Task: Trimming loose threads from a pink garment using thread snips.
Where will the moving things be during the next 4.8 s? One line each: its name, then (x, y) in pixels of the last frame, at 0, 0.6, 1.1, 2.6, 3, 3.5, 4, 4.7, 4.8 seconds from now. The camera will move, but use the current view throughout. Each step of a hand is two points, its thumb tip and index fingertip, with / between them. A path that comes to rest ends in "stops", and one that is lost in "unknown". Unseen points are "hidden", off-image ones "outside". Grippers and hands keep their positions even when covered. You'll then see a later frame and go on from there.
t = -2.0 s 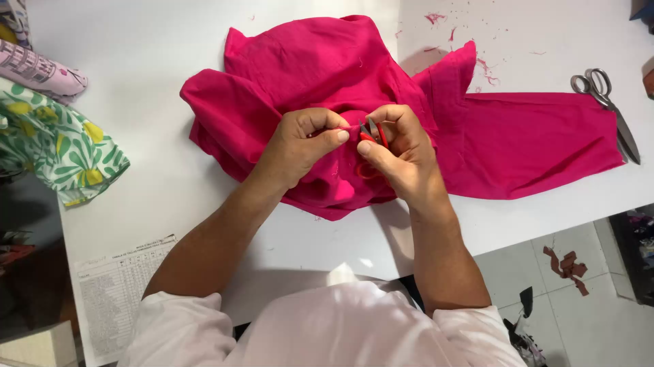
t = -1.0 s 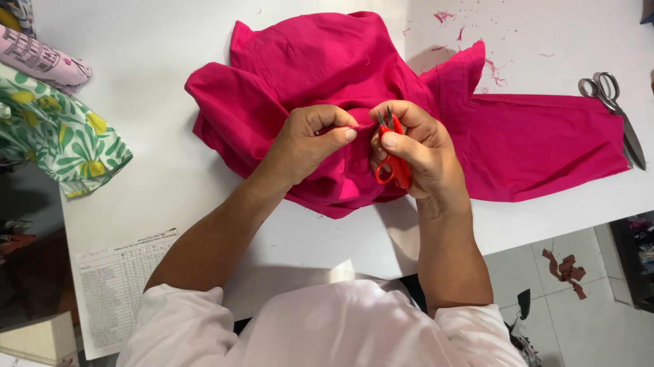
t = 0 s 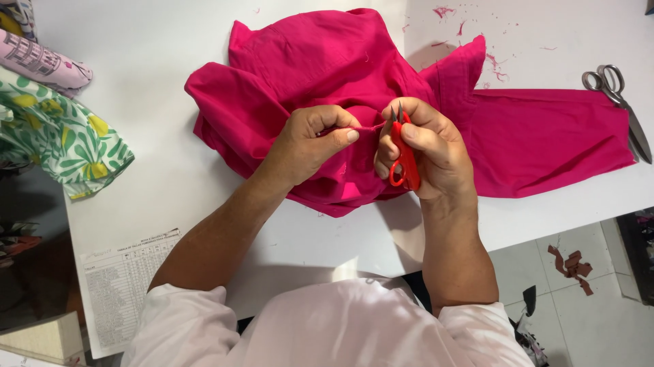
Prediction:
red thread snips: (404, 148) (437, 131) (428, 118) (393, 142) stops
left hand: (359, 133)/(360, 135) (353, 133)/(356, 136) (347, 131)/(347, 134) (366, 134)/(377, 126) (364, 132)/(377, 126) (364, 133)/(377, 127) (364, 134)/(377, 126) stops
right hand: (404, 129)/(385, 111) (433, 123)/(435, 90) (406, 125)/(421, 108) (385, 153)/(383, 137) stops

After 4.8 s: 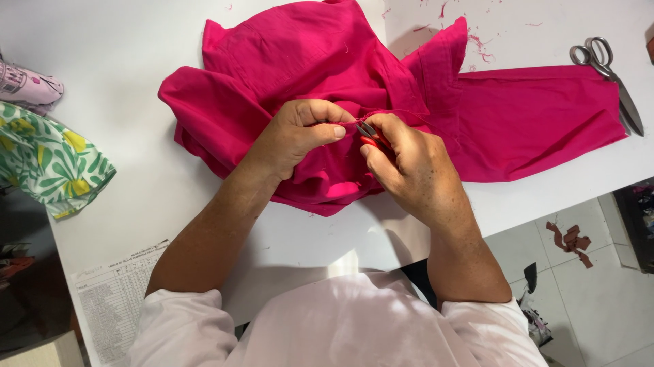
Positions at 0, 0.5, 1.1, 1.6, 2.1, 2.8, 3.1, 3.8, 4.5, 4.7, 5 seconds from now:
red thread snips: (375, 138) (375, 139) (376, 138) (375, 137) (374, 137) (375, 139) (374, 139) (372, 137) (369, 139) (377, 131) (404, 125)
left hand: (347, 133)/(359, 119) (349, 134)/(360, 121) (350, 134)/(360, 120) (351, 135)/(361, 121) (351, 135)/(361, 122) (349, 135)/(359, 121) (348, 134)/(358, 120) (347, 134)/(356, 123) (344, 138)/(353, 133) (346, 138)/(357, 132) (343, 135)/(356, 128)
right hand: (367, 149)/(364, 131) (366, 151)/(364, 131) (370, 150)/(366, 129) (367, 148)/(363, 129) (367, 152)/(364, 133) (368, 152)/(364, 130) (368, 153)/(364, 133) (365, 151)/(364, 132) (357, 152)/(359, 111) (365, 143)/(367, 98) (382, 132)/(389, 124)

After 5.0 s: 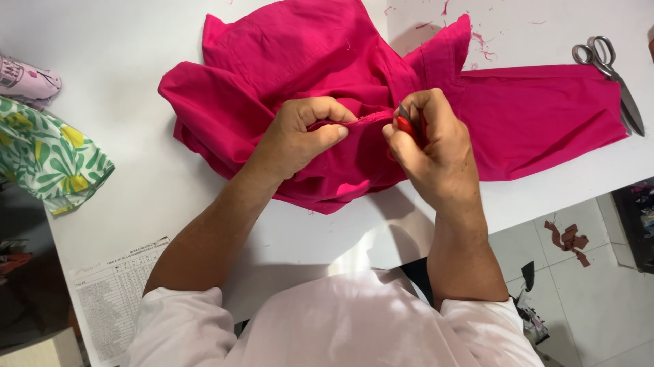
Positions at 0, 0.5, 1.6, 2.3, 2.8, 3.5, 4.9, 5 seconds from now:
red thread snips: (407, 123) (386, 112) (423, 3) (402, 89) (405, 112) (371, 131) (377, 129) (377, 129)
left hand: (345, 133)/(358, 125) (348, 132)/(357, 127) (335, 117)/(343, 115) (340, 113)/(351, 109) (350, 124)/(354, 119) stops
right hand: (385, 130)/(391, 121) (377, 117)/(379, 122) (406, 16)/(401, 17) (372, 106)/(363, 101) (388, 122)/(393, 109) (364, 146)/(361, 131) (366, 126)/(361, 121) (368, 126)/(360, 123)

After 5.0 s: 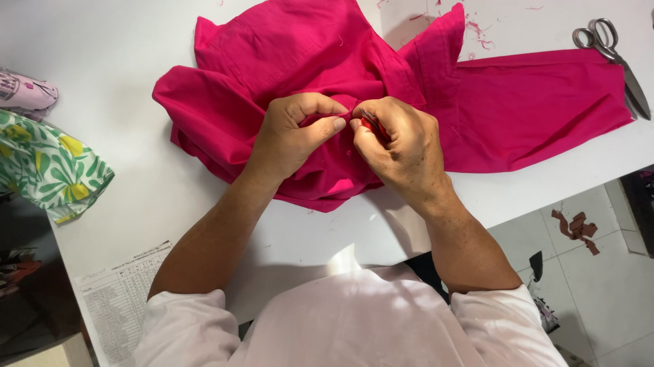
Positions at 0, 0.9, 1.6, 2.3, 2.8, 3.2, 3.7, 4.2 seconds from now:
red thread snips: (371, 124) (365, 124) (363, 122) (363, 123) (367, 124) (356, 116) (386, 102) (455, 24)
right hand: (362, 121)/(353, 119) (352, 136)/(353, 127) (353, 132)/(354, 128) (351, 133)/(351, 127) (355, 134)/(355, 126) (354, 110)/(352, 108) (380, 91)/(366, 93) (442, 18)/(439, 24)

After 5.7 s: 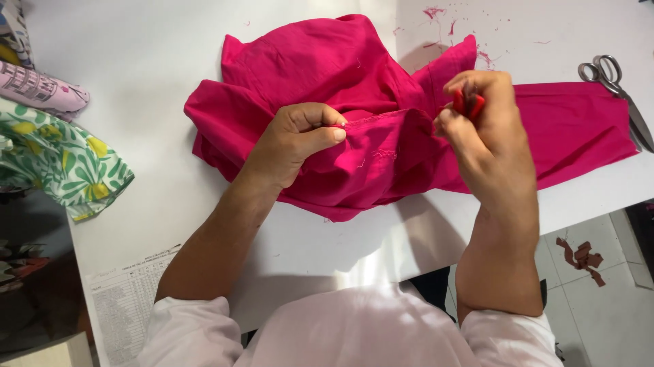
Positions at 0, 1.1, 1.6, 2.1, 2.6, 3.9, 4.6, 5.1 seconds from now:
red thread snips: (467, 103) (370, 142) stops
right hand: (454, 116)/(454, 98) (366, 157)/(361, 132) (365, 158)/(361, 132) (367, 157)/(363, 132) (363, 152)/(358, 124) (365, 163)/(363, 130) stops

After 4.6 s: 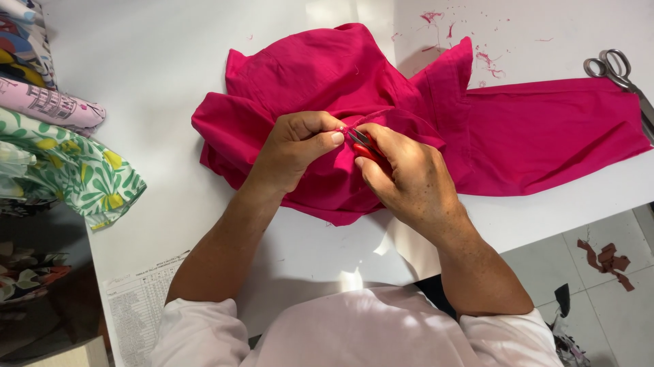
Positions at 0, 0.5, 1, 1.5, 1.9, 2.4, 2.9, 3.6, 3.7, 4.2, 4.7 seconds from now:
red thread snips: (367, 148) (367, 146) (365, 147) (373, 138) (379, 139) (405, 133) (373, 142) (367, 148) stops
left hand: (344, 138)/(348, 139) (342, 139)/(345, 143) (342, 139)/(342, 145) (343, 141)/(341, 148) (344, 142)/(345, 145) (341, 135)/(341, 141) (338, 123)/(328, 146) (337, 134)/(343, 139) stops
right hand: (361, 164)/(356, 132) (360, 162)/(355, 130) (359, 161)/(354, 126) (364, 144)/(367, 103) (371, 150)/(375, 109) (397, 144)/(399, 109) (369, 152)/(368, 125) (364, 161)/(361, 140) stops

